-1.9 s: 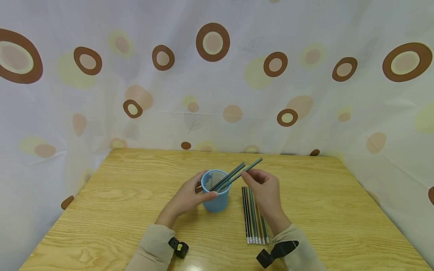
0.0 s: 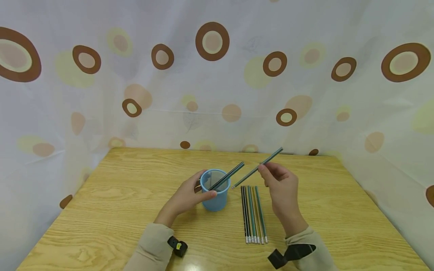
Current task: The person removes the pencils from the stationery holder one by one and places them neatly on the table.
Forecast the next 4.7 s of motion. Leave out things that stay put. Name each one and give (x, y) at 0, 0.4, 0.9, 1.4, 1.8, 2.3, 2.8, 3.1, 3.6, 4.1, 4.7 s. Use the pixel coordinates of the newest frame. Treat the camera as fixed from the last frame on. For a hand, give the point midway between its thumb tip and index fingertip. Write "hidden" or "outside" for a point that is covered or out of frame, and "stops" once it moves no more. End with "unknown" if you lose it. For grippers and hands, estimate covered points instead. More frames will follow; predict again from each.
teal pencil: (258, 168) (261, 172) (265, 174) (267, 177) (267, 180) (268, 185) (269, 187) (270, 189) (270, 191) (269, 194) (269, 196)
right hand: (263, 165) (266, 167) (269, 169) (271, 170) (271, 172) (272, 173) (272, 175) (273, 176) (271, 178) stops

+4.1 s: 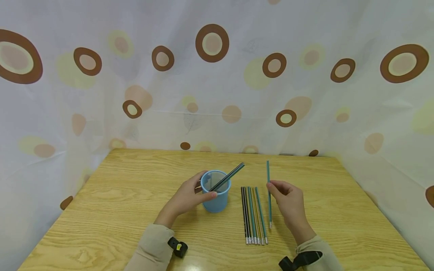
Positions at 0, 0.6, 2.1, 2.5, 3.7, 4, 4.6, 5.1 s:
teal pencil: (269, 194) (269, 197) (267, 204) (266, 206) (264, 212) stops
right hand: (271, 181) (271, 182) (269, 190) (268, 192) (266, 199) stops

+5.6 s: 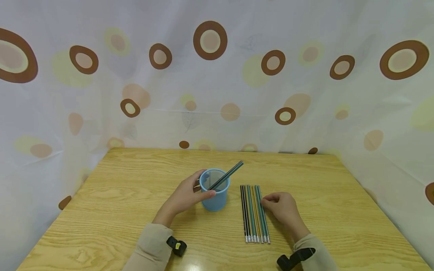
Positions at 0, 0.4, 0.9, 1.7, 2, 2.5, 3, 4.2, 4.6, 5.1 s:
right hand: (265, 198) (265, 195) (262, 191) (254, 185) (251, 184) (246, 182) (243, 179) (235, 175) stops

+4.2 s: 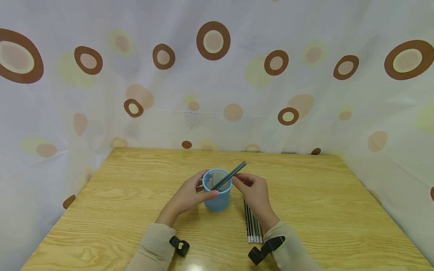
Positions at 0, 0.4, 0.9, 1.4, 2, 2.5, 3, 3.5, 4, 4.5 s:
teal pencil: (230, 176) (230, 176) (231, 176) (232, 177) (237, 177) (242, 174) (249, 172) (256, 169) (259, 168) (264, 171)
right hand: (237, 175) (235, 174) (236, 174) (240, 173) (244, 173) (248, 171) (255, 169) (262, 168) (266, 166) (269, 166)

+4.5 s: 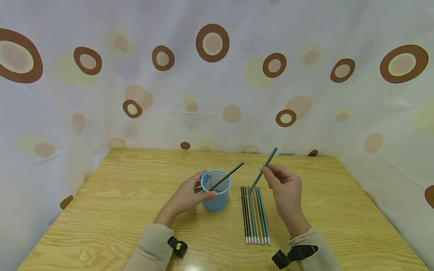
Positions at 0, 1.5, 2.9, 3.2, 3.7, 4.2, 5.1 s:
teal pencil: (262, 172) (269, 186) (270, 195) (270, 199) (270, 204) (268, 209) (267, 213)
right hand: (267, 167) (273, 175) (273, 181) (272, 184) (271, 189) (270, 194) (268, 199)

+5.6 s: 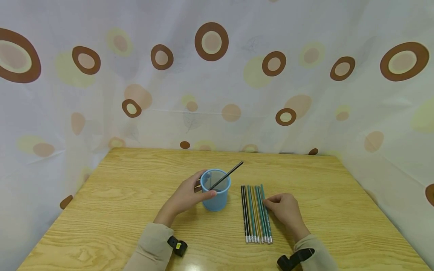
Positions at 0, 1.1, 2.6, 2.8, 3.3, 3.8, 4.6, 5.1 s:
right hand: (268, 199) (268, 198) (258, 186) (257, 184) (252, 182) (248, 181) (241, 178) (239, 176)

